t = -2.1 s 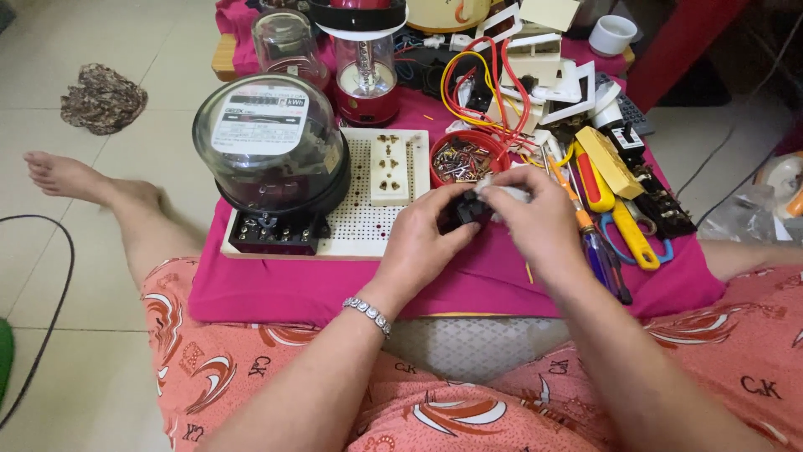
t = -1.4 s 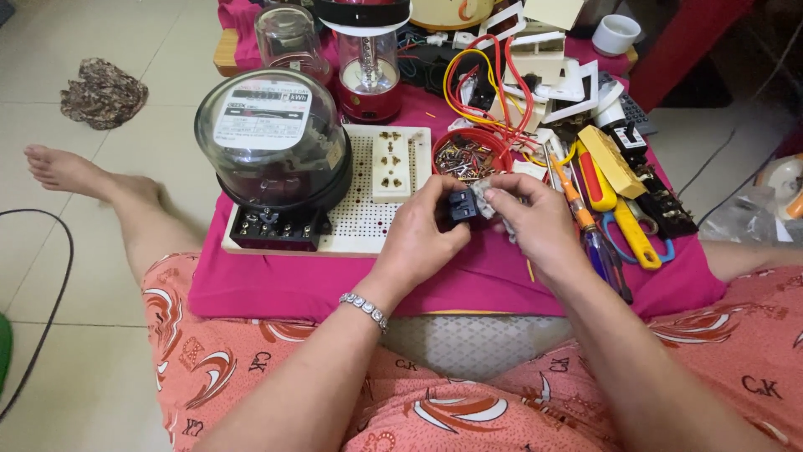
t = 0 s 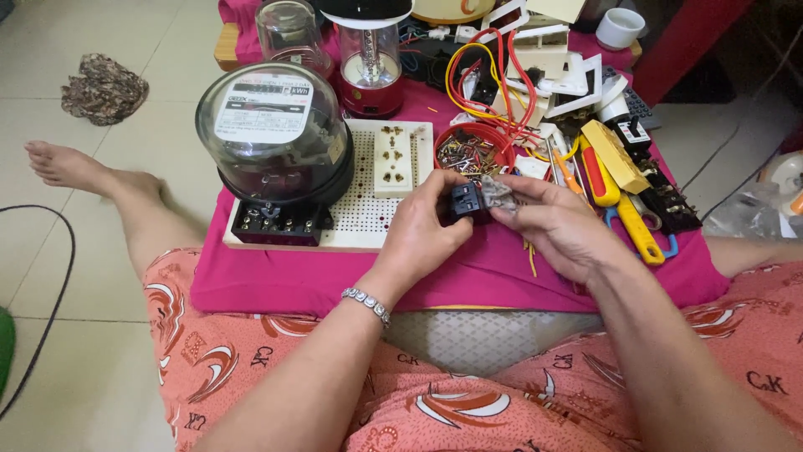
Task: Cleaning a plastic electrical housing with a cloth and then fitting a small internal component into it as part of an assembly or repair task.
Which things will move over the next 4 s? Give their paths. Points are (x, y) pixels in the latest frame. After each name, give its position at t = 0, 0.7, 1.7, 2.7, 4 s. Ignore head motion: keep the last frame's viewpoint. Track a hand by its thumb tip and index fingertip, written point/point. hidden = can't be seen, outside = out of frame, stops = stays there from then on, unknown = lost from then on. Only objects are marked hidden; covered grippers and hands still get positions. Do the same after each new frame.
right hand: (506, 224)/(498, 178) (505, 193)/(504, 184) (488, 188)/(490, 180) (485, 195)/(486, 187) (479, 193)/(480, 172)

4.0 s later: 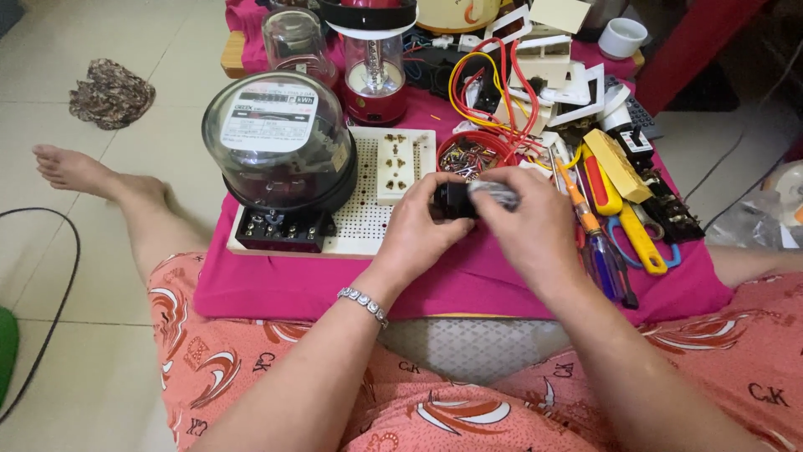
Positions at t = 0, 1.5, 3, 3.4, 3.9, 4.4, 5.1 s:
black plastic electrical housing: (454, 201) (456, 197) (464, 207) (464, 213) (457, 220) (476, 216) (462, 221)
small grey-white cloth: (492, 192) (502, 198) (507, 186) (493, 184) (482, 200) (510, 196) (492, 202)
left hand: (471, 225)/(461, 179) (471, 219)/(453, 179) (482, 230)/(472, 184) (493, 231)/(469, 190) (487, 236)/(473, 196) stops
right hand: (481, 201)/(481, 179) (491, 203)/(487, 186) (487, 190)/(492, 170) (476, 193)/(477, 170) (469, 209)/(467, 190) (497, 199)/(502, 186) (480, 209)/(481, 199)

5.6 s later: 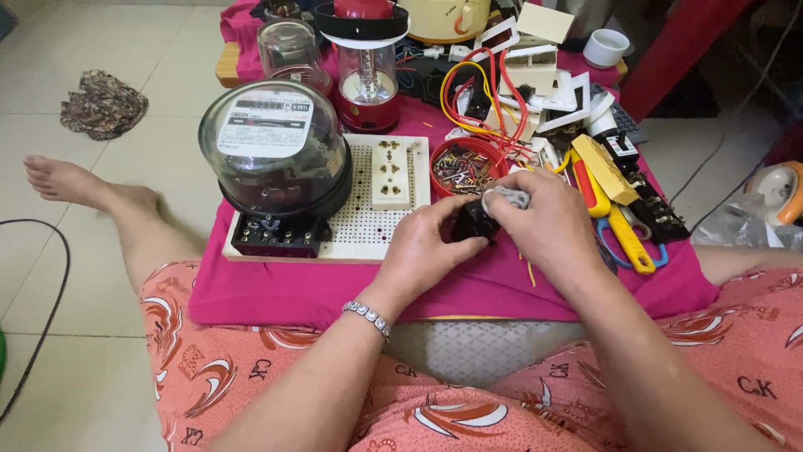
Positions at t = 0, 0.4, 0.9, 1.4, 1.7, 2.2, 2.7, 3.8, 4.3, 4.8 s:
small grey-white cloth: (503, 200) (492, 200) (493, 195) (491, 194) (491, 198) (501, 204) (501, 215) (488, 210) (485, 210) (490, 205)
left hand: (485, 249)/(476, 201) (484, 248)/(473, 203) (483, 235)/(469, 190) (480, 224)/(464, 184) (479, 222)/(467, 186) (484, 231)/(473, 191) (491, 250)/(481, 192) stops
right hand: (492, 205)/(498, 194) (480, 206)/(485, 194) (492, 185)/(486, 192) (486, 202)/(480, 181) (493, 207)/(481, 184) (502, 216)/(488, 200) (488, 227)/(481, 214) (485, 224)/(476, 215) (494, 221)/(481, 215) (501, 216)/(490, 200)

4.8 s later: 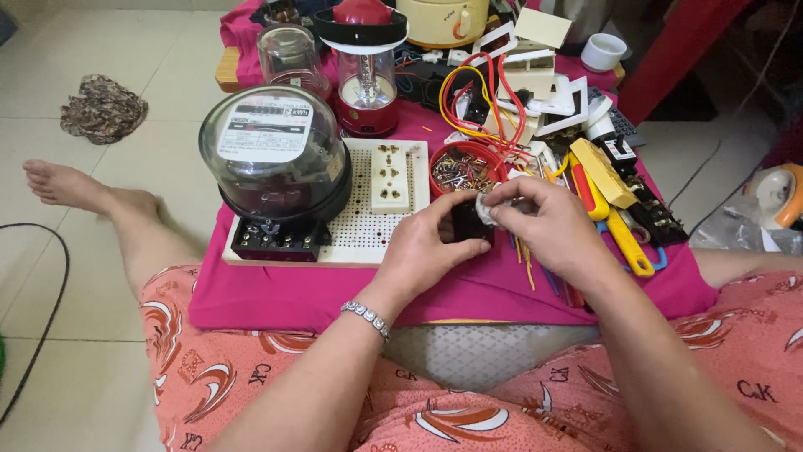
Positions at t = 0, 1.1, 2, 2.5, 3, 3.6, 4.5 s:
black plastic electrical housing: (469, 221) (448, 198) (451, 201) (447, 202) (446, 200) (453, 199) (451, 194)
small grey-white cloth: (489, 208) (483, 210) (484, 198) (459, 199) (465, 216) (487, 200) (502, 208)
left hand: (487, 251)/(475, 193) (463, 222)/(446, 167) (471, 231)/(453, 170) (477, 233)/(452, 163) (464, 231)/(443, 163) (478, 231)/(445, 162) (475, 232)/(444, 166)
right hand: (500, 219)/(489, 204) (486, 224)/(477, 201) (480, 202)/(477, 184) (463, 203)/(458, 183) (473, 216)/(466, 204) (491, 200)/(491, 187) (502, 207)/(499, 195)

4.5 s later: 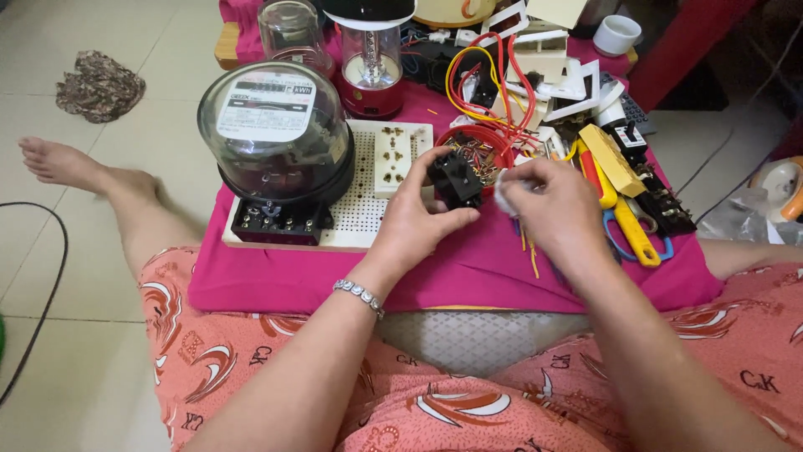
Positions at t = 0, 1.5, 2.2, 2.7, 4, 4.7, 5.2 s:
black plastic electrical housing: (455, 180) (455, 184) (453, 182) (445, 186) (451, 215) (465, 203) (456, 204)
small grey-white cloth: (507, 195) (479, 223) (487, 221) (474, 223) (471, 218) (496, 202) (494, 200)
left hand: (479, 219)/(449, 150) (465, 220)/(447, 149) (468, 195)/(443, 150) (460, 186)/(443, 149) (457, 178)/(464, 177) (496, 217)/(477, 177) (471, 200)/(466, 186)
right hand: (507, 193)/(505, 182) (470, 225)/(473, 213) (483, 212)/(485, 200) (474, 225)/(473, 206) (467, 215)/(463, 192) (494, 187)/(486, 172) (489, 182)/(480, 179)

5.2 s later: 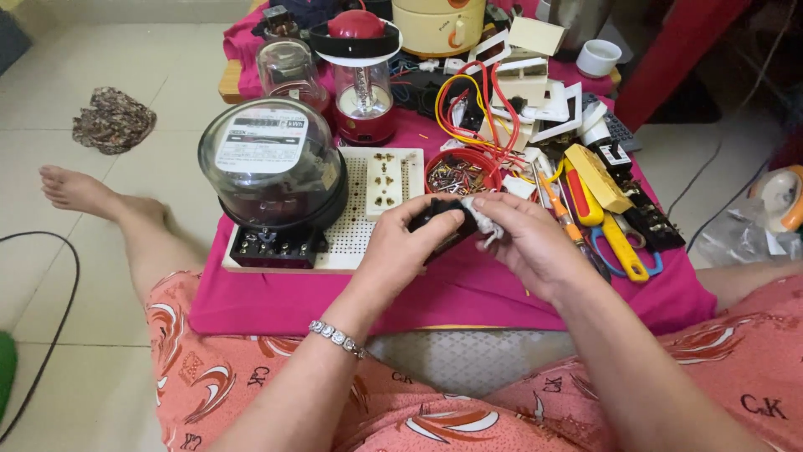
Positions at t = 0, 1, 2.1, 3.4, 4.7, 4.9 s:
black plastic electrical housing: (444, 223) (443, 232) (441, 217) (425, 192) (431, 183) (446, 200)
small grey-white cloth: (483, 218) (464, 214) (466, 203) (441, 200) (454, 188) (465, 178)
left hand: (458, 220)/(454, 205) (438, 191)/(441, 209) (439, 182)/(437, 197) (417, 159)/(425, 176) (416, 140)/(434, 167) (430, 156)/(446, 190)
right hand: (476, 201)/(469, 198) (455, 213)/(456, 196) (458, 197)/(461, 183) (429, 196)/(431, 181) (442, 181)/(444, 166) (459, 173)/(458, 160)

